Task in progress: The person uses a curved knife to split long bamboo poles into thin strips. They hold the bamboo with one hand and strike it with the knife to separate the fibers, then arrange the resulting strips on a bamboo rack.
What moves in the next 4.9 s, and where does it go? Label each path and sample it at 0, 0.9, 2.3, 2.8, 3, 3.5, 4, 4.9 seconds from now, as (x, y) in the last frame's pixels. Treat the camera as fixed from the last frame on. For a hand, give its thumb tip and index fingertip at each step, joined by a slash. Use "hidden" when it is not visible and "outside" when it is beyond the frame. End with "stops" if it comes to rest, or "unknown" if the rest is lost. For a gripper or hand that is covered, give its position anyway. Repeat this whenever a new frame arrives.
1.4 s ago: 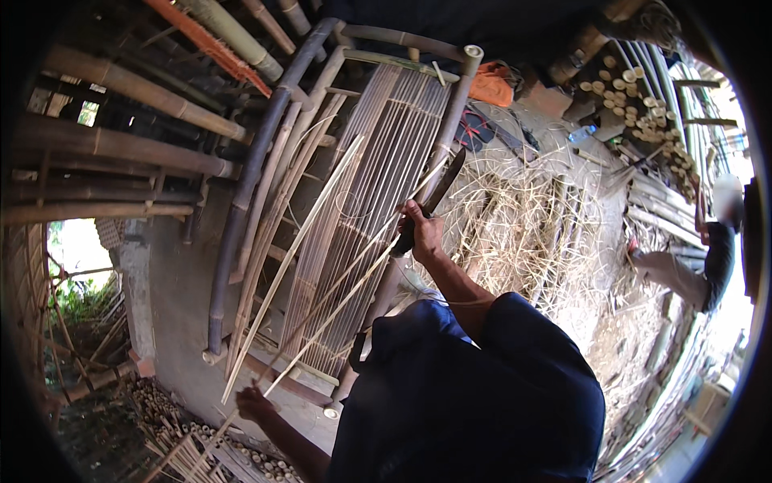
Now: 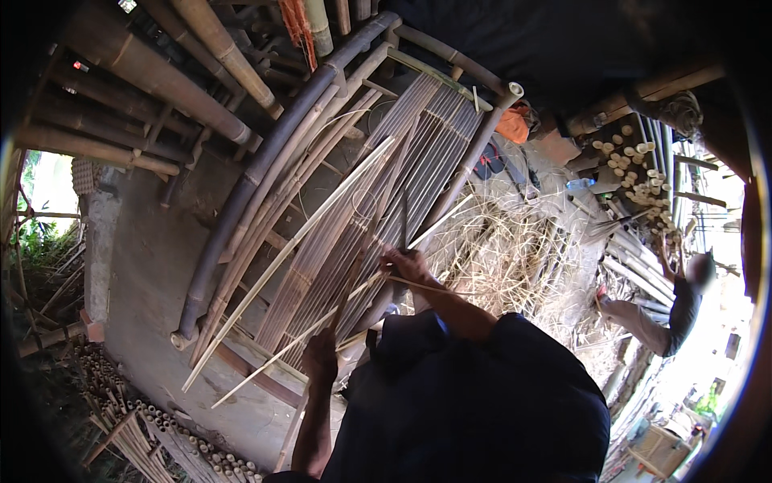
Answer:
large knife with dark handle: (404, 235) (397, 151) (442, 261) (311, 228) (304, 233) (310, 224) (307, 215) (376, 172)
long tan bamboo strip: (355, 268) (368, 230) (300, 260) (300, 260) (300, 260) (302, 267) (300, 267) (314, 239)
wide pale bamboo strip: (289, 248) (289, 248) (303, 261) (360, 325) (405, 299) stops
left hand: (332, 335)/(330, 335) (351, 330)/(354, 341) (289, 268)/(273, 258) (328, 296)/(316, 292) (276, 300)/(261, 307) (280, 304)/(267, 310) (283, 303)/(265, 309) unknown
right hand: (388, 246)/(386, 252) (383, 158)/(383, 162) (438, 275)/(447, 272) (326, 229)/(323, 221) (317, 232)/(316, 221) (318, 227)/(323, 218) (313, 223)/(315, 213) (385, 195)/(387, 191)

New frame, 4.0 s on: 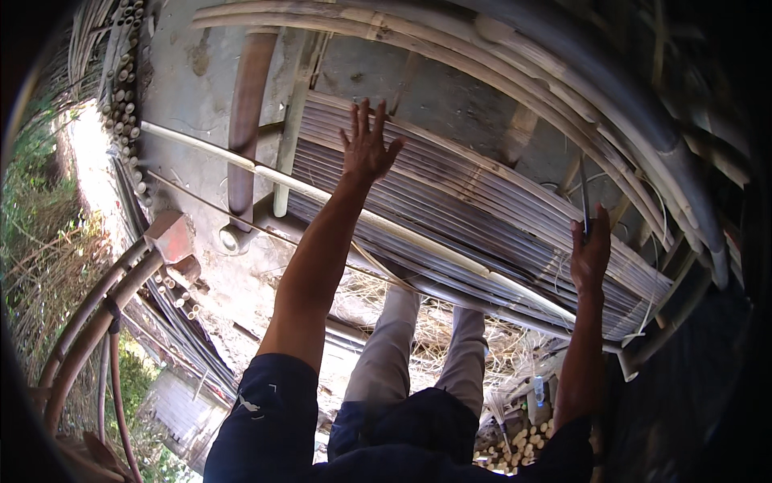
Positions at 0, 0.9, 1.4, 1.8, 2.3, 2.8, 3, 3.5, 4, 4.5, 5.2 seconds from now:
large knife with dark handle: (585, 205) (604, 262) (581, 270) (598, 241) (673, 286) (672, 276) (669, 285) (558, 355) (486, 370) (475, 362) (482, 393)
long tan bamboo strip: (476, 157) (522, 173) (543, 182) (569, 202) (591, 224) (590, 223) (588, 226) (561, 184) hidden hidden hidden
long thin bamboo strip: (350, 268) (350, 268) (350, 268) (350, 268) (350, 268) (350, 268) (350, 268) (350, 268) (420, 296) (460, 305) (456, 329)
right hand: (576, 221)/(587, 219) (578, 274)/(581, 275) (559, 293)/(588, 281) (576, 271)/(598, 252) (657, 302)/(672, 290) (659, 288)/(670, 275) (658, 294)/(668, 278) (540, 349)/(544, 352) (473, 364)/(470, 363) (457, 360)/(455, 360) (474, 391)/(462, 385)

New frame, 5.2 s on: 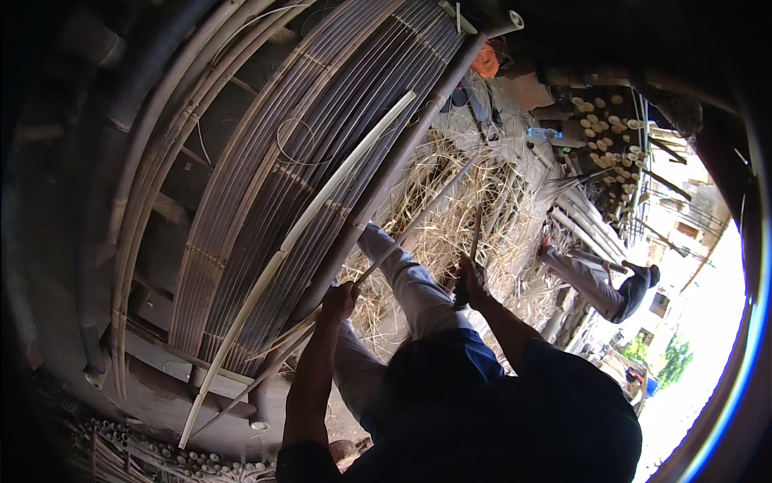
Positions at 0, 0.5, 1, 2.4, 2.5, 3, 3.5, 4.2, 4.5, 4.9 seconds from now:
large knife with dark handle: (474, 245) (495, 258) (530, 307) (644, 165) (606, 198) (560, 273) (657, 144) (489, 412) (579, 274) (654, 149)
long thin bamboo strip: (362, 278) (350, 216) (457, 264) (458, 316) (454, 342) (500, 324) (503, 316) (494, 352) (517, 356) (499, 377)
left hand: (364, 292)/(353, 289) (343, 322)/(333, 323) (488, 355)/(485, 307) outside/(400, 456) (475, 440)/(465, 392) (557, 387)/(539, 314) outside/(432, 473) (566, 407)/(547, 331) (538, 427)/(546, 368) outside
right hand: (464, 257)/(457, 267) (499, 270)/(476, 275) (539, 336)/(522, 295) (638, 195)/(609, 186) (616, 234)/(576, 223) (565, 321)/(524, 281) (652, 193)/(612, 179) (512, 414)/(504, 344) (571, 330)/(538, 267) (659, 188)/(622, 180)

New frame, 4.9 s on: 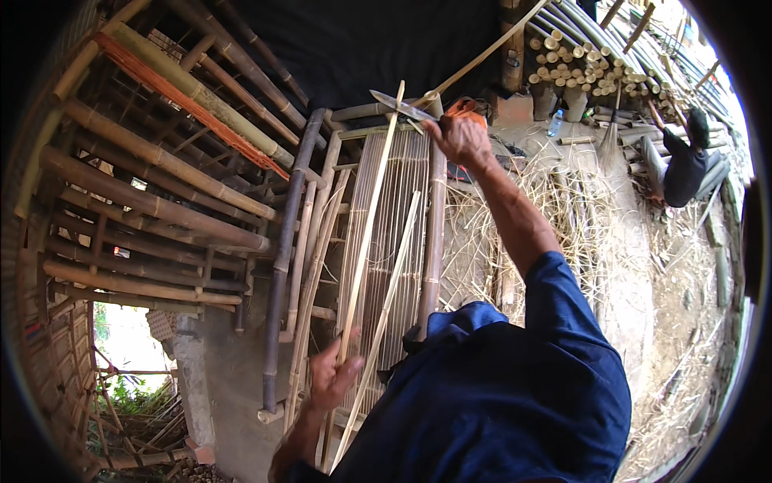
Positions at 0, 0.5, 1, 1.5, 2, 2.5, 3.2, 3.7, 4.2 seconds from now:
large knife with dark handle: (411, 112) (376, 184) (393, 148) (413, 115) (363, 211) (471, 94) (451, 161) (427, 160) (405, 251)
long thin bamboo strip: (362, 260) (349, 248) (363, 241) (345, 260) (354, 245) (392, 265) (388, 264) (386, 274) (121, 366)
left hand: (359, 358)/(355, 329) (356, 269)/(358, 258) (370, 295)/(359, 265) (346, 308)/(351, 290) (365, 261)/(364, 246) (347, 371)/(355, 357) (362, 350)/(364, 342) (359, 355)/(360, 348) (93, 335)/(91, 316)
right hand: (430, 117)/(450, 130) (399, 198)/(415, 204) (408, 160)/(425, 173) (435, 138)/(449, 147) (380, 222)/(403, 220) (474, 109)/(479, 138) (439, 165)/(432, 176) (417, 183)/(419, 189) (404, 277)/(417, 284)

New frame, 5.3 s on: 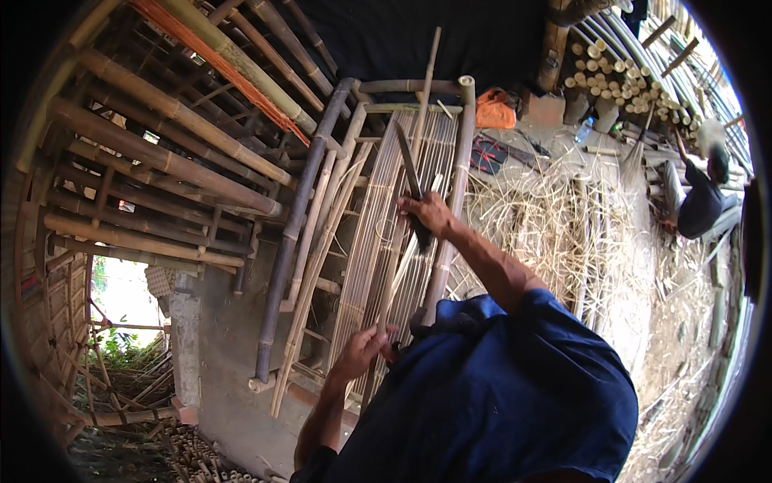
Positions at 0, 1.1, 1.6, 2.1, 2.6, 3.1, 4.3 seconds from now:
large knife with dark handle: (413, 181) (394, 236) (391, 234) (470, 119) (410, 176) (379, 236) (459, 122)
long thin bamboo strip: (399, 235) (388, 255) (387, 240) (415, 234) (406, 227) (380, 221) (415, 234)
left hand: (383, 337)/(391, 327) (386, 312)/(384, 289) (385, 321)/(383, 299) (367, 374)/(367, 352) (399, 243)/(406, 230) (383, 247)/(389, 235) (372, 357)/(375, 343)
right hand: (399, 201)/(401, 211) (413, 237)/(432, 238) (411, 235)/(433, 235) (473, 118)/(476, 148) (405, 192)/(412, 209) (400, 242)/(419, 233) (467, 130)/(491, 148)

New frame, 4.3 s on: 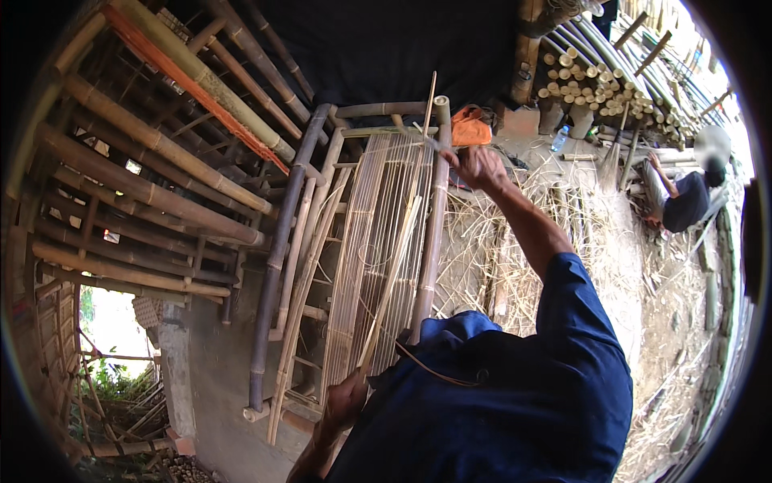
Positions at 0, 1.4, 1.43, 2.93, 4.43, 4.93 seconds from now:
large knife with dark handle: (434, 145) (416, 159) (413, 159) (435, 131) (367, 211) (421, 170)
long thin bamboo strip: (397, 260) (380, 258) (380, 259) (392, 252) (358, 238) (399, 235)
left hand: (363, 383)/(365, 369) (345, 357)/(359, 372) (349, 352)/(362, 367) (369, 385)/(356, 357) (358, 284)/(365, 273) (370, 311)/(370, 295)
right hand: (443, 153)/(467, 168) (403, 163)/(410, 185) (402, 163)/(411, 186) (446, 150)/(452, 168) (385, 213)/(403, 217) (406, 192)/(401, 202)

